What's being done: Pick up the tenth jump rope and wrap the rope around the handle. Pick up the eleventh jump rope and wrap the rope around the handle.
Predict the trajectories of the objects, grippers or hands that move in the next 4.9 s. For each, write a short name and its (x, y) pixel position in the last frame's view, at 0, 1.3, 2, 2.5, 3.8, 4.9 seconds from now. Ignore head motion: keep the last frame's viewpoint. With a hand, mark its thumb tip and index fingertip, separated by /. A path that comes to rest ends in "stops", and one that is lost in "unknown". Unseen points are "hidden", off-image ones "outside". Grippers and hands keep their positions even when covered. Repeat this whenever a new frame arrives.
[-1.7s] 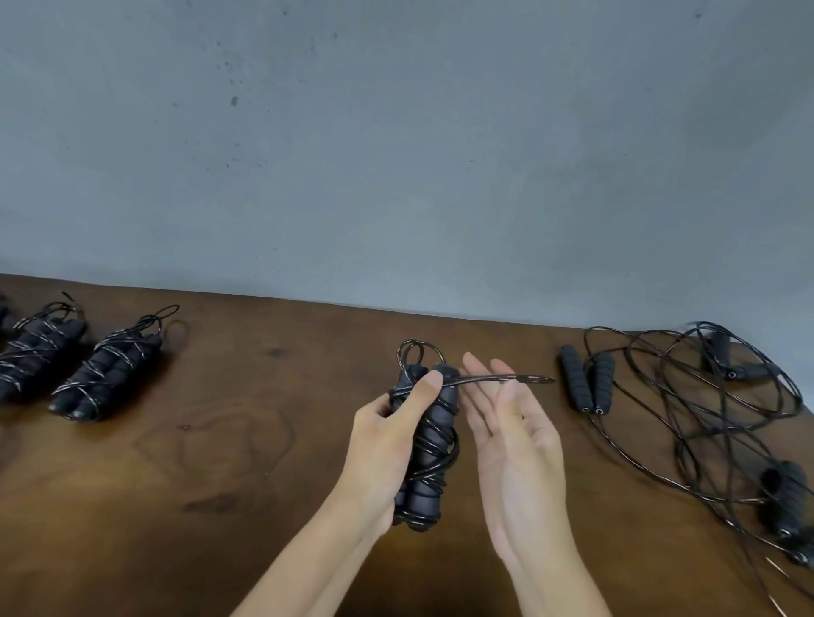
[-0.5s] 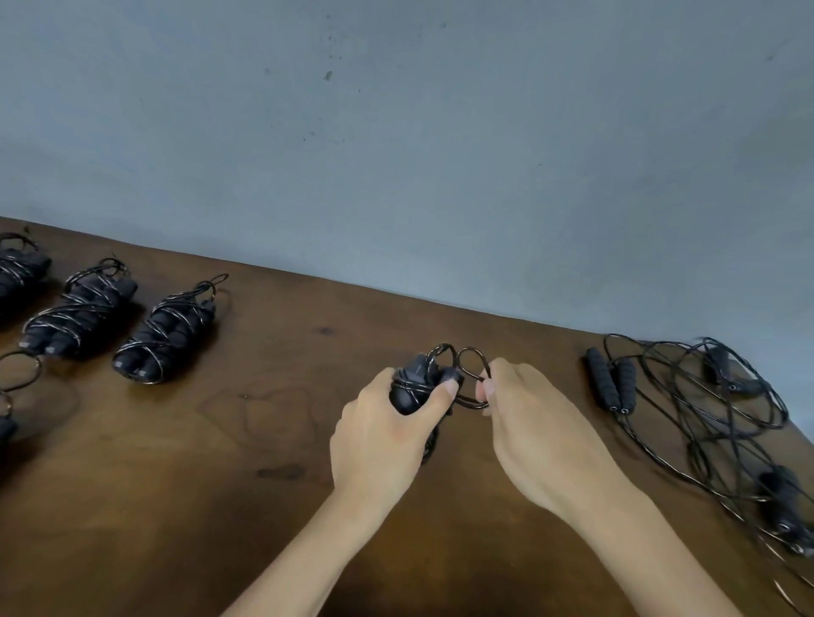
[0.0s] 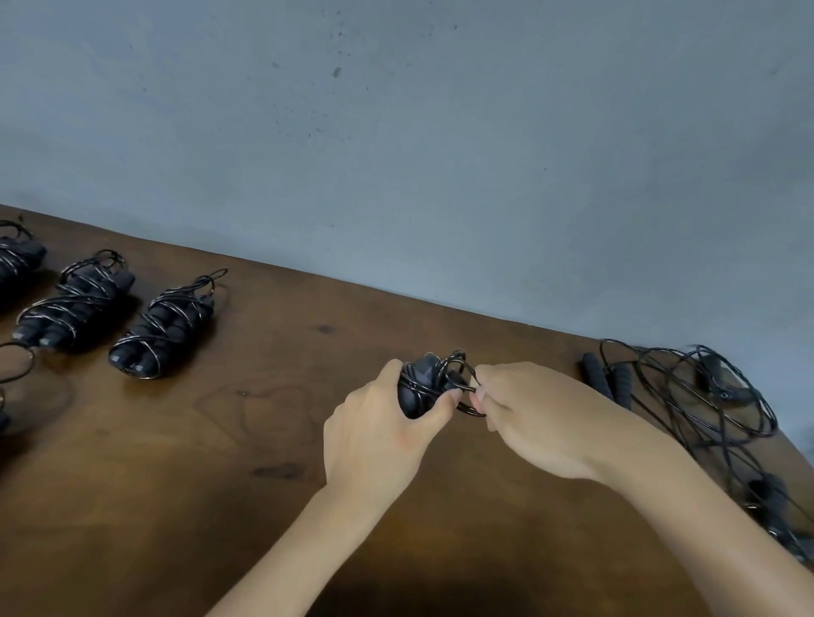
black jump rope with foam handles: (426, 387) (409, 396) (364, 418) (206, 467) (29, 526) hidden
left hand: (455, 382)/(411, 398) (438, 406)/(388, 407) (399, 413)/(344, 418) (253, 409)/(201, 458) (247, 368)/(222, 380) (645, 388)/(623, 392)
right hand: (482, 386)/(496, 415) (414, 359)/(418, 369) (436, 346)/(433, 351) (313, 377)/(309, 365) (325, 393)/(319, 377) (674, 428)/(664, 407)

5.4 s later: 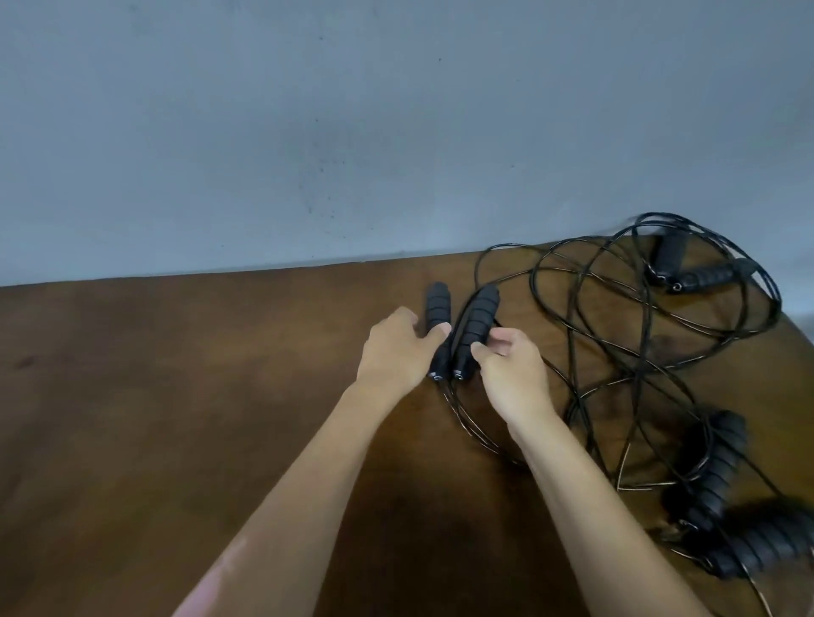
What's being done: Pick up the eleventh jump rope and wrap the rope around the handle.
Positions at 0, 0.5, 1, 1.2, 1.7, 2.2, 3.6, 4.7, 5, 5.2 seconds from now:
black jump rope with foam handles: (458, 333) (460, 323) (490, 314) (508, 312) (558, 320) (538, 363) (467, 267) (243, 162) (197, 155) (199, 165)
left hand: (445, 321)/(418, 319) (442, 320)/(439, 308) (462, 321)/(464, 298) (475, 323)/(511, 309) (521, 350)/(557, 308) (599, 439)/(595, 359) (555, 350)/(574, 354) (340, 214)/(377, 255) (289, 179)/(329, 221) (290, 194)/(330, 230)
right hand: (475, 341)/(489, 326) (476, 335)/(488, 306) (521, 357)/(527, 299) (551, 380)/(560, 303) (638, 421)/(664, 324) (620, 466)/(652, 407) (578, 344)/(473, 312) (592, 390)/(655, 439) (527, 470)/(619, 535) (529, 481)/(599, 544)

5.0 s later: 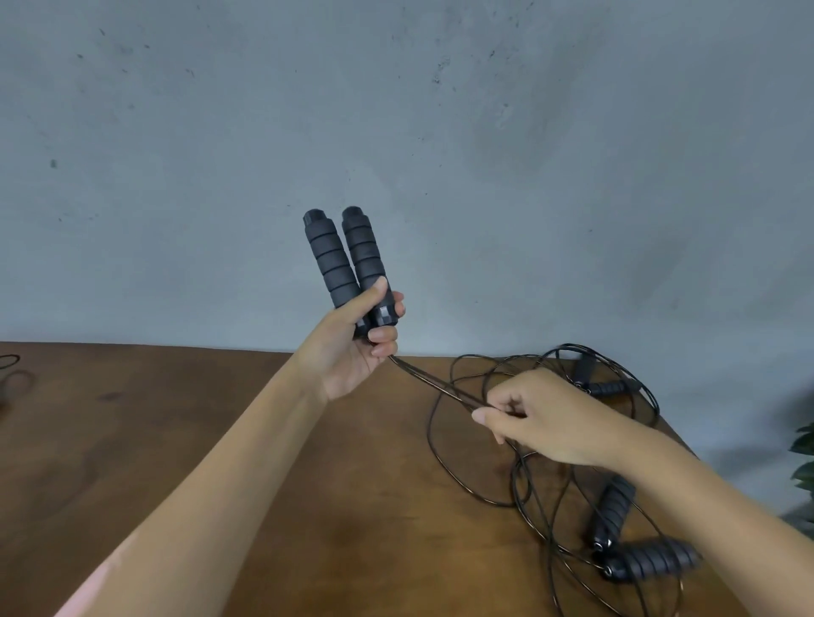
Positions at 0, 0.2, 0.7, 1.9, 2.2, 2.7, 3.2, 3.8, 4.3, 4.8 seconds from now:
black jump rope with foam handles: (351, 274) (348, 277) (423, 335) (549, 447) (495, 398) (410, 358) (344, 370) (283, 375) (245, 416) (254, 430)
left hand: (390, 285)/(399, 301) (388, 290)/(398, 305) (457, 363)/(457, 380) (541, 504)/(535, 502) (518, 448)/(517, 444) (444, 386)/(441, 391) (374, 385)/(373, 397) (281, 369)/(305, 421) (208, 384)/(278, 453) (243, 470)/(247, 472)
right hand: (472, 411)/(512, 442) (474, 422)/(506, 455) (499, 359)/(531, 370) (456, 415)/(478, 407) (511, 398)/(528, 409) (458, 423)/(464, 444) (400, 428)/(388, 412) (290, 399)/(280, 395) (225, 368)/(222, 375) (218, 394)/(219, 392)

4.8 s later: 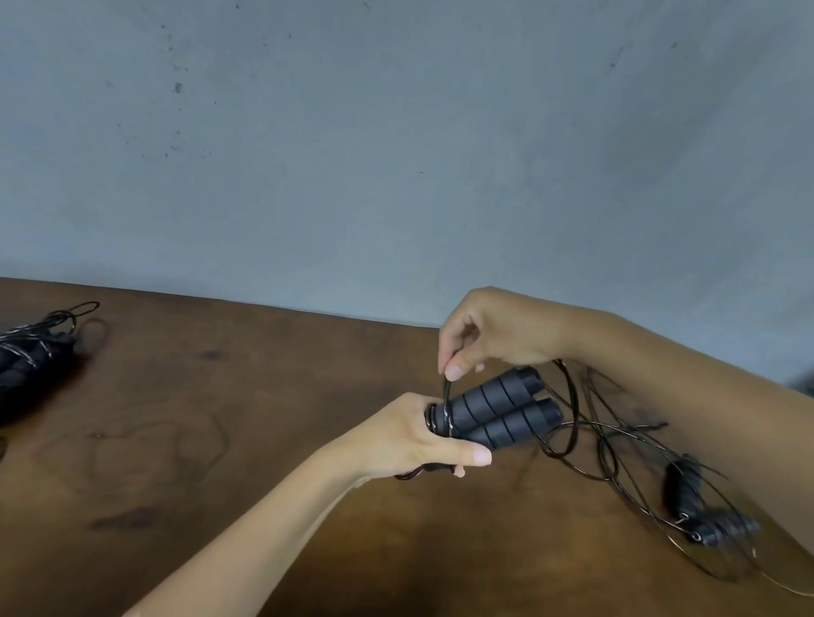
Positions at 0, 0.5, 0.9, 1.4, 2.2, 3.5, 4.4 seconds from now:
black jump rope with foam handles: (490, 416) (446, 360) (385, 351) (384, 354) (448, 403) (376, 359) (440, 405)
left hand: (484, 453)/(471, 453) (461, 382)/(470, 387) (407, 359)/(410, 373) (408, 374)/(395, 380) (454, 442)/(418, 428) (388, 360)/(394, 376) (440, 433)/(408, 435)
right hand: (445, 378)/(445, 376) (471, 381)/(470, 397) (449, 389)/(453, 408) (442, 369)/(444, 378) (425, 365)/(433, 359) (455, 360)/(444, 374) (432, 345)/(432, 333)

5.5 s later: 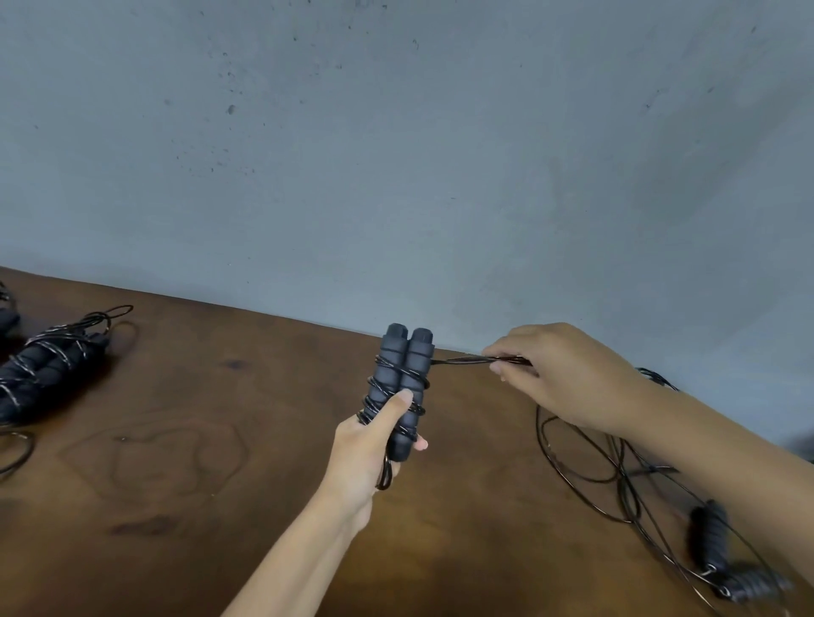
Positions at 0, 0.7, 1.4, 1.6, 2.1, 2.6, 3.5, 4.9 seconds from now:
black jump rope with foam handles: (398, 388) (461, 429) (447, 412) (430, 399) (417, 395) (420, 395) (416, 397) (470, 422)
left hand: (408, 394)/(413, 411) (463, 450)/(442, 467) (452, 434)/(452, 482) (438, 415)/(447, 443) (426, 400)/(429, 421) (434, 402)/(429, 423) (426, 398)/(431, 420) (472, 477)/(448, 421)
right hand: (494, 361)/(483, 367) (501, 350)/(505, 348) (497, 365)/(470, 375) (504, 381)/(492, 400) (497, 413)/(473, 402) (510, 434)/(481, 426) (528, 429)/(459, 388) (424, 429)/(440, 425)

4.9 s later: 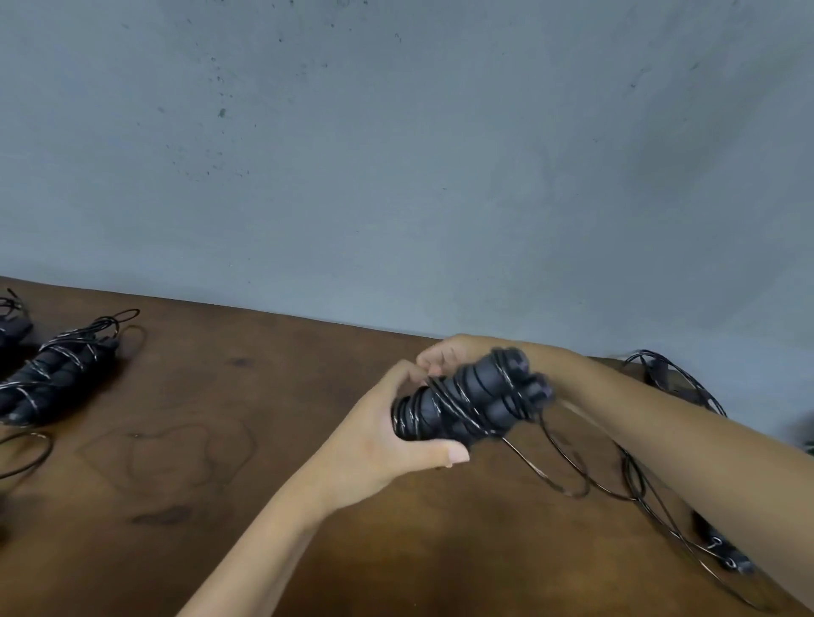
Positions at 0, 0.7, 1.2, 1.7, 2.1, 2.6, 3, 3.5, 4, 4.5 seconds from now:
black jump rope with foam handles: (464, 401) (390, 352) (410, 355) (430, 360) (426, 352) (426, 358) (417, 357) (420, 359) (444, 375) (434, 413)
left hand: (467, 451)/(443, 400) (400, 361)/(402, 361) (429, 369)/(420, 375) (453, 401)/(450, 387) (453, 392)/(454, 397) (455, 394)/(449, 375) (440, 386)/(462, 399) (432, 398)/(470, 423) (382, 343)/(442, 365) (415, 324)/(457, 391)
right hand: (420, 410)/(437, 406) (452, 390)/(458, 424) (434, 414)/(416, 447) (463, 412)/(437, 441) (467, 410)/(442, 445) (441, 417)/(423, 464) (438, 421)/(413, 472) (449, 419)/(448, 408) (481, 429)/(488, 409) (488, 450)/(503, 407)

